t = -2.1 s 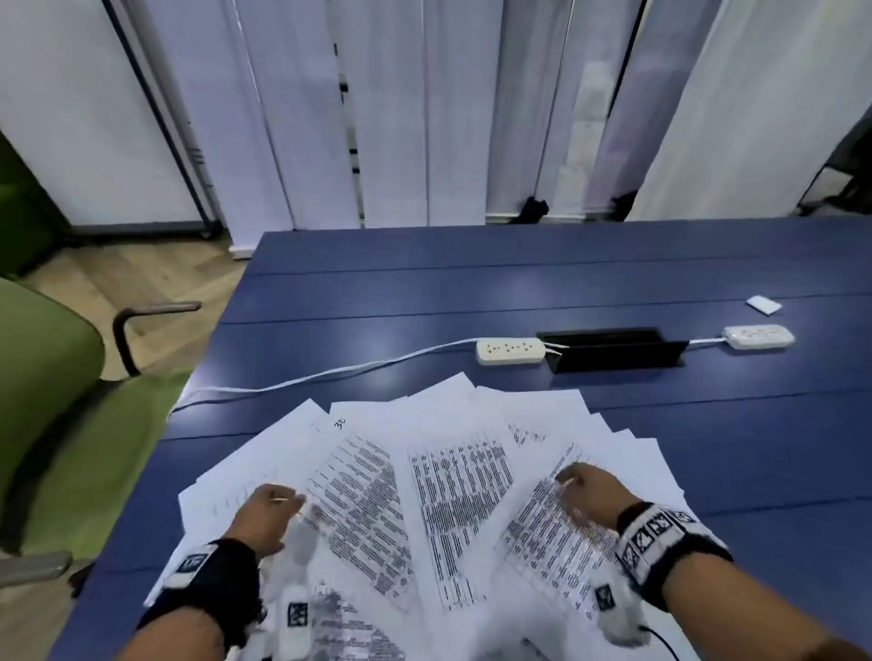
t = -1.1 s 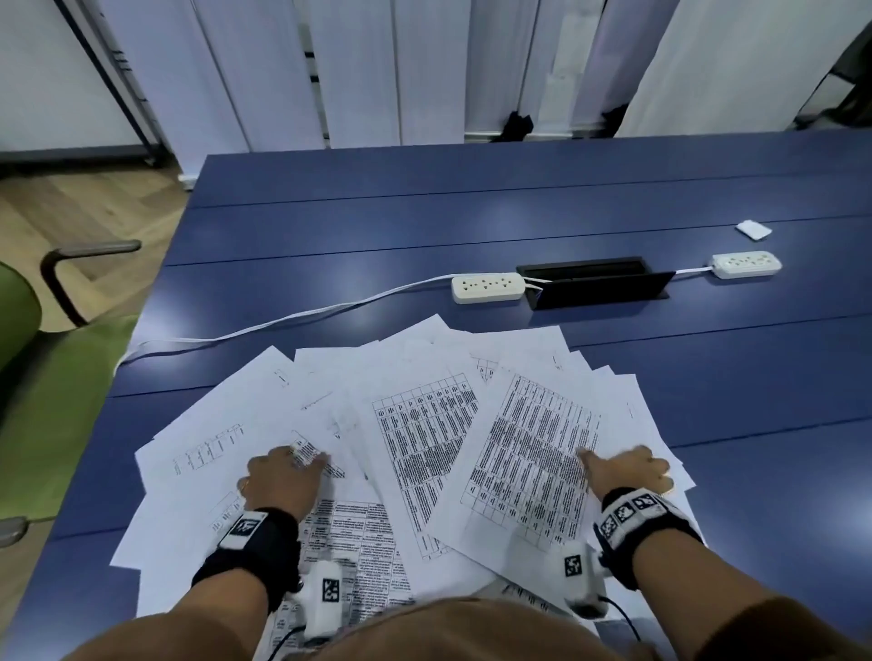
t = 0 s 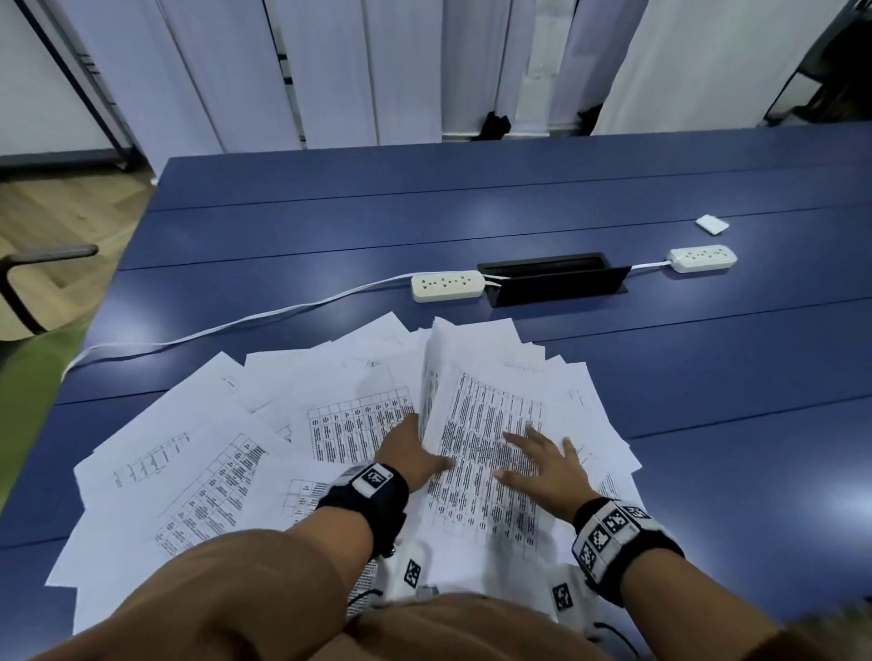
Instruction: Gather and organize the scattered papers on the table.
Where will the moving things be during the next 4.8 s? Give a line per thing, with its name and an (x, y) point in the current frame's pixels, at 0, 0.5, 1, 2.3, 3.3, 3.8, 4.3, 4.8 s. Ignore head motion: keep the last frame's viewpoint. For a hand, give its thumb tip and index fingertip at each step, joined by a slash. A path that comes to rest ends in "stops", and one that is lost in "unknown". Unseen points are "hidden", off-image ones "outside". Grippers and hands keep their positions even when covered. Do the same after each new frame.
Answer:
stack of printed papers: (484, 457) (465, 426) (490, 462) (396, 419) (330, 443) (384, 430) (258, 460) (218, 486)
printed table sheet: hidden hidden hidden hidden hidden hidden (453, 461) (404, 493)
left hand: (458, 458)/(432, 426) (416, 437)/(405, 432) (282, 477)/(275, 478) (249, 451)/(260, 469) (280, 502)/(263, 483) (344, 471)/(331, 457) (225, 523)/(201, 522) (156, 573)/(134, 559)
right hand: (494, 475)/(505, 434) (496, 410)/(504, 399) (526, 445)/(550, 431) (432, 386)/(446, 370) (485, 455)/(493, 440) (487, 462)/(480, 440) (548, 450)/(543, 450) (484, 457)/(485, 458)

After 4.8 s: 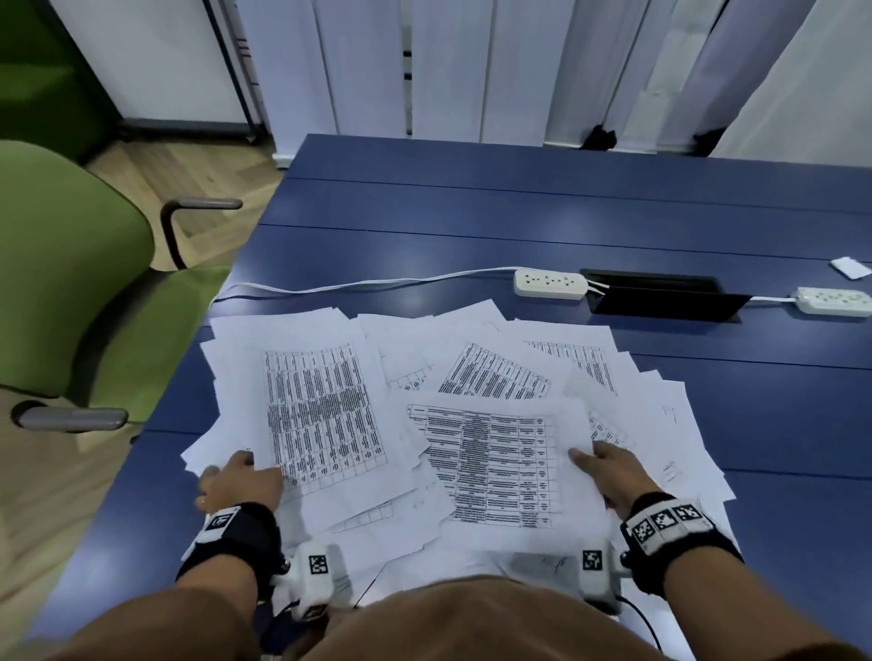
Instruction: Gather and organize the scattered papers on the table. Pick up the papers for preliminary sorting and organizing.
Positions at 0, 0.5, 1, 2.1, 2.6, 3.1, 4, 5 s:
stack of printed papers: (324, 423) (327, 426) (287, 393) (419, 430) (477, 426) (482, 349) (478, 325) (480, 355)
printed table sheet: (488, 467) (471, 422) (453, 402) hidden hidden hidden hidden hidden
left hand: (270, 481)/(252, 466) (275, 467)/(258, 463) (235, 420)/(223, 423) (351, 442)/(319, 381) (434, 435)/(417, 407) (423, 375)/(413, 360) (437, 361)/(425, 345) (453, 388)/(444, 356)
right hand: (573, 451)/(572, 453) (520, 509)/(527, 502) (516, 504)/(522, 490) (483, 436)/(518, 431) (503, 443)/(529, 433) (519, 376)/(539, 372) (516, 361)/(536, 333) (546, 287)/(570, 276)

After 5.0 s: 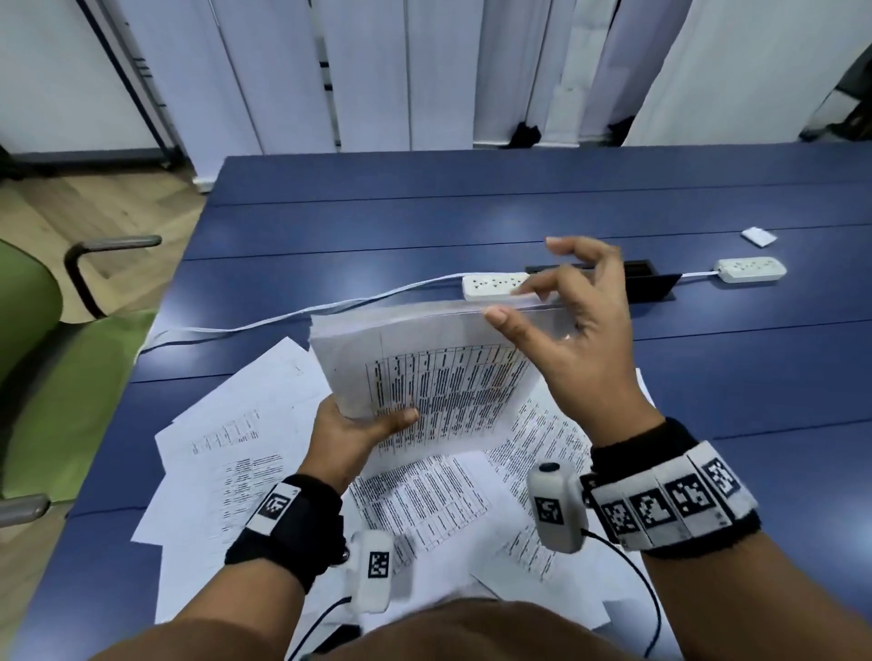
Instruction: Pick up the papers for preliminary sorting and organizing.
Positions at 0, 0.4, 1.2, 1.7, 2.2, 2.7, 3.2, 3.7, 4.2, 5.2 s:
stack of printed papers: (436, 382) (315, 412) (414, 476) (380, 482) (357, 502) (363, 485) (389, 495) (379, 482) (389, 490) (391, 457)
few printed table sheets: (545, 443) (545, 443) (551, 447) (577, 393) (446, 496) (418, 483) hidden hidden hidden hidden
printed table sheet: hidden hidden hidden hidden hidden hidden hidden (519, 400) (458, 363) (398, 417)
left hand: (414, 415)/(400, 383) (288, 434)/(281, 432) (374, 481)/(359, 466) (335, 492)/(300, 447) (310, 464)/(301, 455) (325, 464)/(323, 480) (340, 475)/(334, 481) (328, 473)/(318, 483) (331, 464)/(317, 460) (285, 460)/(315, 463)
right hand: (492, 307)/(514, 291) (593, 443)/(633, 445) (575, 436)/(590, 436) (614, 364)/(616, 358) (494, 423)/(486, 397) (482, 407)/(483, 420) (512, 421)/(541, 414) (557, 399)/(569, 395) (532, 400)/(545, 401) (500, 437)/(509, 438)

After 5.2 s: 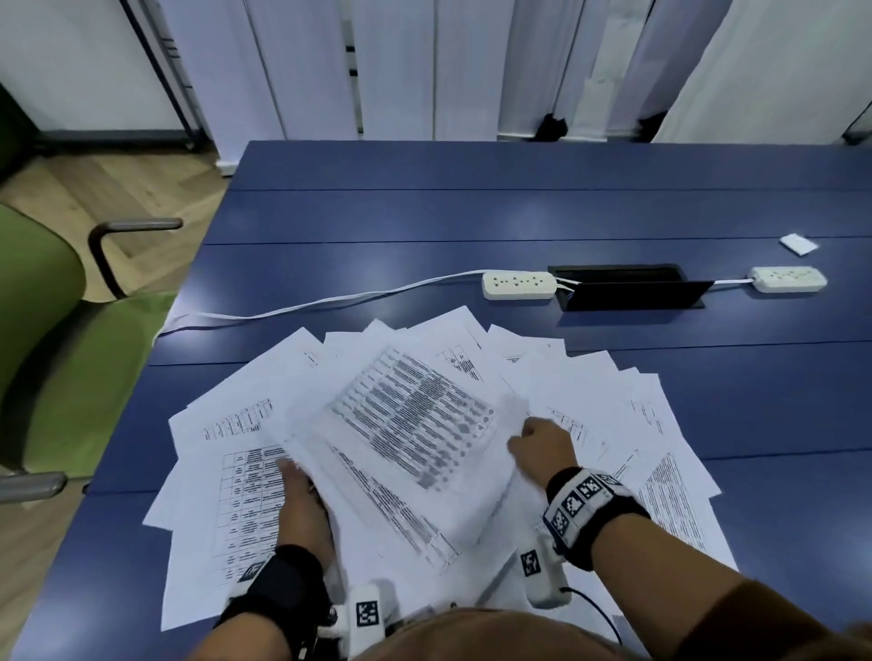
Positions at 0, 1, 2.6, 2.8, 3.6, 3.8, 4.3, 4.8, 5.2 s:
stack of printed papers: (402, 457) (473, 453) (451, 373) (463, 381) (468, 396) (487, 386) (495, 393) (415, 344) (298, 432)
left hand: (296, 454)/(326, 457) (449, 465)/(420, 437) (421, 425)/(402, 398) (443, 446)/(424, 414) (438, 420)/(433, 394) (445, 406)/(440, 383) (454, 454)/(442, 401) (368, 400)/(367, 400) (258, 463)/(231, 469)
right hand: (514, 443)/(524, 444) (535, 405)/(534, 421) (581, 403)/(574, 388) (580, 412)/(567, 392) (602, 377)/(561, 373) (644, 448)/(579, 345) (541, 450)/(537, 400) (521, 360)/(526, 342) (550, 454)/(598, 442)

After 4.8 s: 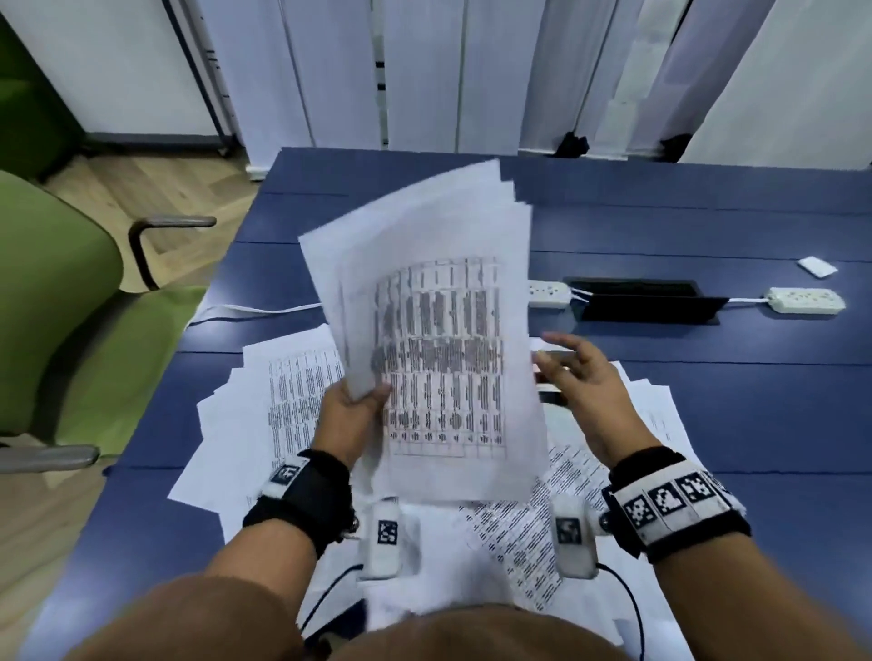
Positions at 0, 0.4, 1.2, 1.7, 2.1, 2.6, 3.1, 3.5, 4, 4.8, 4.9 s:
stack of printed papers: (433, 341) (316, 422) (300, 389) (421, 448) (418, 457) (442, 473) (433, 477) (433, 473) (430, 476) (427, 476) (464, 467)
printed table sheet: hidden (482, 389) (484, 388) (571, 354) (538, 415) hidden hidden hidden hidden hidden hidden
few printed table sheets: (529, 532) (529, 532) (529, 532) (529, 532) (529, 532) (529, 532) (568, 490) (561, 490) (679, 349) (523, 454) (510, 451)
left hand: (387, 391)/(386, 391) (278, 448)/(252, 453) (272, 429)/(258, 406) (386, 457)/(361, 405) (411, 436)/(417, 422) (400, 475)/(393, 455) (385, 484)/(361, 445) (383, 483)/(358, 436) (386, 484)/(396, 452) (386, 440)/(376, 436) (401, 440)/(384, 450)
right hand: (535, 359)/(540, 343) (559, 457)/(607, 449) (558, 433)/(556, 421) (649, 327)/(650, 316) (620, 311)/(622, 288) (563, 428)/(608, 417) (590, 477)/(627, 481) (581, 471)/(605, 473) (743, 308)/(741, 312) (553, 425)/(563, 423) (526, 424)/(548, 419)

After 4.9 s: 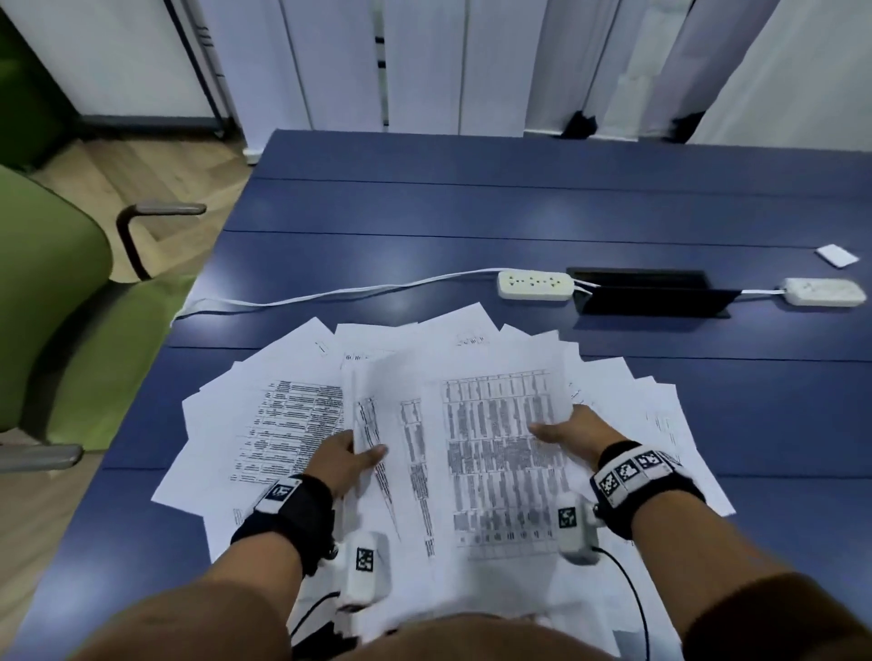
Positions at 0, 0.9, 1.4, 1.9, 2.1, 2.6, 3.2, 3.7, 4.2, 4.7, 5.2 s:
stack of printed papers: (456, 470) (431, 477) (378, 489) (372, 493) (358, 494) (350, 486) (365, 466) (385, 488) (384, 495) (374, 470) (376, 477)
few printed table sheets: hidden (582, 441) (586, 345) (566, 239) (495, 354) (447, 436) hidden hidden hidden hidden hidden
few printed table sheets: hidden hidden (446, 490) (446, 490) (446, 490) (446, 490) (446, 490) (466, 481) (453, 335) hidden hidden
left hand: (391, 442)/(373, 452) (387, 488)/(366, 448) (335, 506)/(318, 465) (331, 496)/(277, 435) (324, 473)/(315, 437) (340, 489)/(319, 441) (346, 525)/(279, 437) (338, 513)/(314, 445) (329, 498)/(311, 448) (330, 491)/(311, 453) (338, 513)/(310, 450)
right hand: (522, 426)/(545, 419) (603, 448)/(649, 481) (657, 323)/(655, 315) (684, 171)/(696, 172) (537, 288)/(541, 279) (490, 385)/(489, 367) (464, 452)/(449, 400) (493, 467)/(540, 446) (554, 332)/(571, 305) (431, 467)/(469, 429) (454, 434)/(447, 447)

